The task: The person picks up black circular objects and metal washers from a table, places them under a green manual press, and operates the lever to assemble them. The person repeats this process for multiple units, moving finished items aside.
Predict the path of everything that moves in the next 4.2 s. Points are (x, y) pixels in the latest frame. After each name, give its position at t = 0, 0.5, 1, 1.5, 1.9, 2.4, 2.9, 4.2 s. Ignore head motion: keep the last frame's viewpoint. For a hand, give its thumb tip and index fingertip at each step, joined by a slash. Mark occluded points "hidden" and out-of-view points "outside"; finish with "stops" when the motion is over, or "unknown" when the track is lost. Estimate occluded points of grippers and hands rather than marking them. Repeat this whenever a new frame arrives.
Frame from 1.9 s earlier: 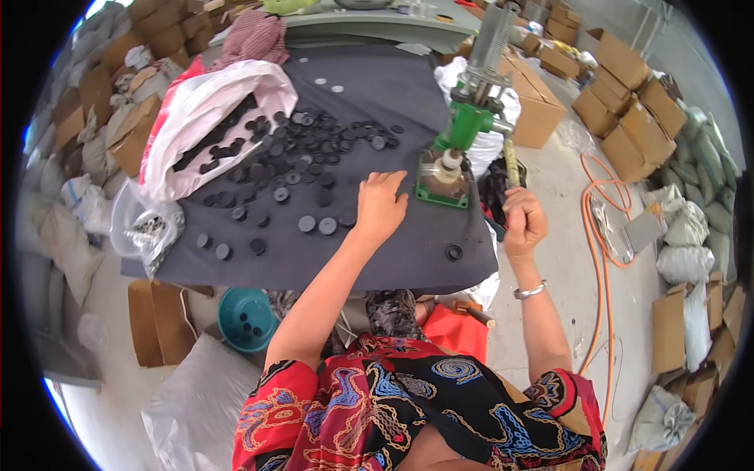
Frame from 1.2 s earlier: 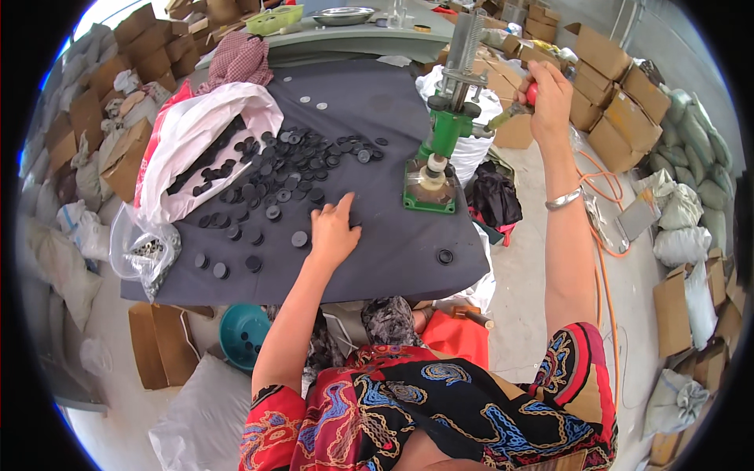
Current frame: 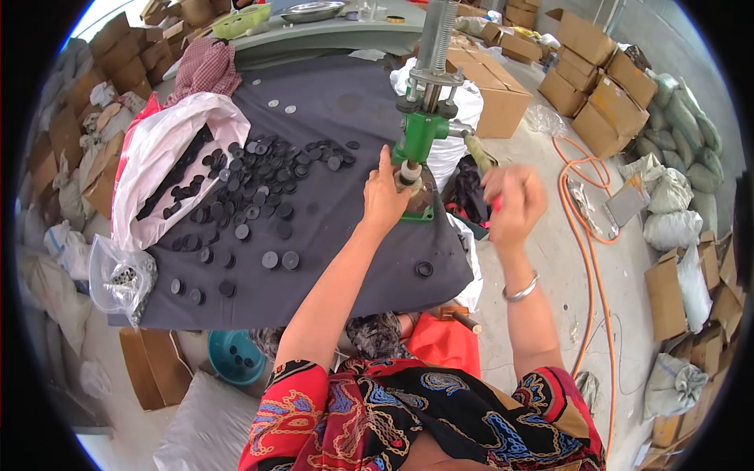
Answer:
press lever with red knob: (483, 162) (483, 172) (489, 120) (490, 108) (489, 105) (491, 110) (471, 180) (488, 102)
black round disc: (290, 260) (313, 244) (336, 228) (358, 212) (404, 180) (407, 178) (381, 194) hidden
black round disc: (270, 260) (270, 260) (270, 260) (270, 260) (270, 260) (270, 260) (270, 260) (387, 192)
left hand: (407, 190)/(385, 148) (305, 248)/(301, 226) (328, 249)/(327, 227) (364, 221)/(349, 182) (400, 189)/(388, 145) (412, 184)/(388, 144) (387, 204)/(371, 167) (388, 205)/(375, 167)
right hand: (504, 176)/(497, 190) (503, 155)/(498, 172) (517, 65)/(513, 84) (512, 45)/(509, 65) (512, 44)/(509, 63) (517, 52)/(511, 69) (479, 215)/(476, 227) (506, 38)/(496, 40)

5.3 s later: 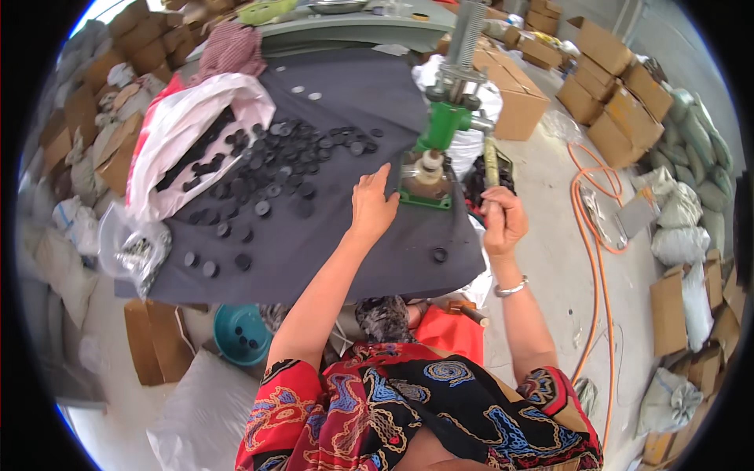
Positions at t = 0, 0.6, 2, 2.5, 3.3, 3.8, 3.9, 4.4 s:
press lever with red knob: (491, 167) (512, 117) (509, 101) (511, 105) (495, 167) (510, 114) stops
black round disc: (303, 208) hidden (398, 182) (427, 167) hidden hidden hidden hidden
left hand: (389, 194)/(380, 164) (313, 213)/(306, 197) (398, 193)/(393, 173) (427, 175)/(421, 148) (346, 214)/(340, 191) (255, 266)/(242, 251) (255, 265)/(243, 252) (261, 266)/(249, 252)
right hand: (493, 199)/(489, 197) (541, 75)/(526, 77) (535, 48)/(520, 50) (539, 55)/(523, 59) (508, 185)/(499, 185) (543, 70)/(529, 73) stops

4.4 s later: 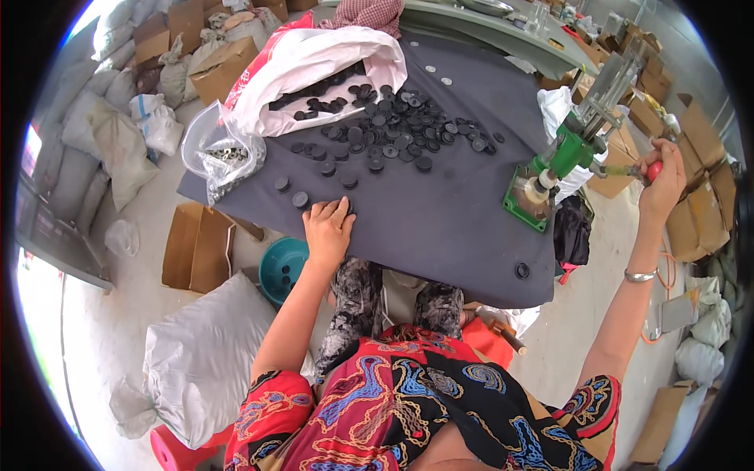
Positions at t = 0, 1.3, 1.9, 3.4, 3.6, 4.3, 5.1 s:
press lever with red knob: (624, 171) (629, 169) (604, 205) (631, 162) (629, 167) (601, 206) hidden
black round disc: (348, 208) (536, 185) hidden hidden hidden hidden hidden
black round disc: (423, 164) (423, 164) hidden (534, 187) (535, 187) hidden hidden
left hand: (351, 216)/(345, 199) (534, 195)/(533, 156) (433, 175)/(433, 155) (531, 197)/(534, 173) (536, 195)/(536, 166) (419, 187)/(418, 162) (363, 186)/(362, 169)
right hand: (664, 144)/(654, 140) (662, 146)/(649, 145) (609, 225)/(599, 224) (665, 130)/(653, 129) (664, 141)/(651, 141) (607, 230)/(596, 229) unknown

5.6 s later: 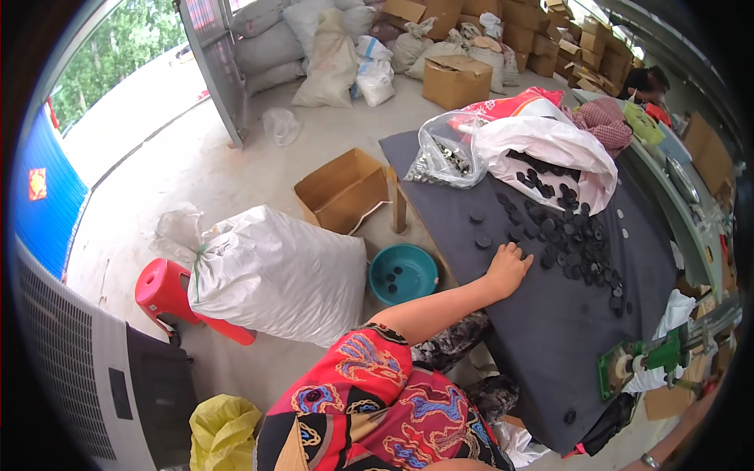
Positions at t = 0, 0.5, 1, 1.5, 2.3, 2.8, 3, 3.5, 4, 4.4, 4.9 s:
press lever with red knob: hidden hidden (695, 383) (695, 383) (659, 404) (686, 388) (689, 388) (694, 383) (692, 387) (655, 405) (681, 391)
black round disc: (483, 241) (483, 241) (483, 241) (483, 241) (483, 241) (480, 240) (482, 240) (618, 356) (626, 363) (624, 363) hidden
left hand: (521, 268)/(530, 257) (526, 271)/(527, 269) (613, 361)/(636, 339) (618, 370)/(639, 340) (556, 304)/(572, 285) (476, 249)/(480, 232) (476, 247)/(481, 230) (607, 359)/(627, 337) (618, 370)/(637, 342) (615, 368)/(634, 341) (605, 317)/(619, 302)

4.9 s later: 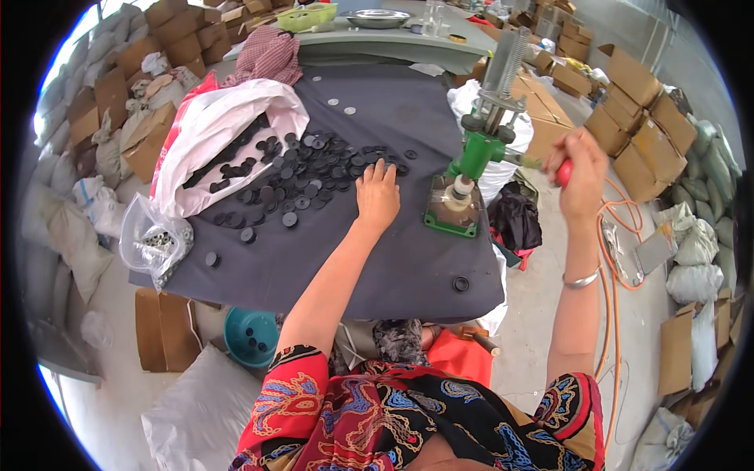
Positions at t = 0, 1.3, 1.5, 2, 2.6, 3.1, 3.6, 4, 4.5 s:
press lever with red knob: (536, 164) (543, 153) (545, 154) (538, 171) (533, 184) (543, 150) (547, 149) (547, 151) (519, 204)
black round disc: (290, 219) (440, 199) (455, 194) (456, 195) hidden hidden hidden hidden hidden
black round disc: (247, 234) (247, 234) (247, 234) (247, 234) (258, 218) (269, 230) (449, 198) (458, 194) hidden
left hand: (395, 188)/(391, 166) (439, 209)/(435, 178) (454, 205)/(448, 173) (461, 203)/(445, 171) (266, 225)/(254, 210) (277, 232)/(265, 215) (450, 210)/(445, 175) (461, 202)/(445, 165) (424, 215)/(418, 183)
right hand: (571, 137)/(556, 146) (578, 109)/(562, 117) (581, 110)/(564, 119) (571, 161)/(554, 166) (560, 179)/(545, 184) (576, 109)/(562, 115) (580, 104)/(564, 112) (582, 109)/(566, 116) (519, 236)/(512, 235)

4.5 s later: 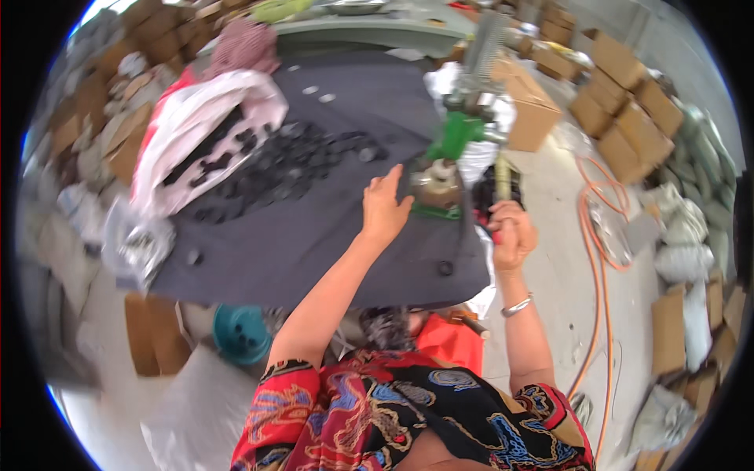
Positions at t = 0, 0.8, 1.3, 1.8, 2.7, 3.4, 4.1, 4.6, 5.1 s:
press lever with red knob: (503, 185) (528, 129) (528, 125) (531, 127) (521, 153) (527, 136) (532, 125) (530, 124) (525, 143)
black round disc: (194, 256) (201, 253) (418, 186) (441, 176) hidden hidden hidden hidden hidden
black round disc: (241, 207) (241, 207) (241, 207) (241, 207) (219, 215) (229, 218) (328, 196) (436, 180) (442, 179)
left hand: (408, 199)/(400, 167) (208, 255)/(197, 243) (420, 196)/(413, 163) (445, 186)/(430, 149) (226, 220)/(215, 205) (239, 221)/(233, 211) (334, 203)/(326, 185) (435, 191)/(430, 163) (447, 185)/(434, 153)
right hand: (505, 217)/(497, 216) (561, 85)/(548, 90) (561, 78)/(547, 86) (567, 84)/(551, 92) (557, 131)/(542, 136) (569, 95)/(556, 102) (562, 77)/(549, 83) (564, 78)/(548, 83) (562, 123)/(544, 129)

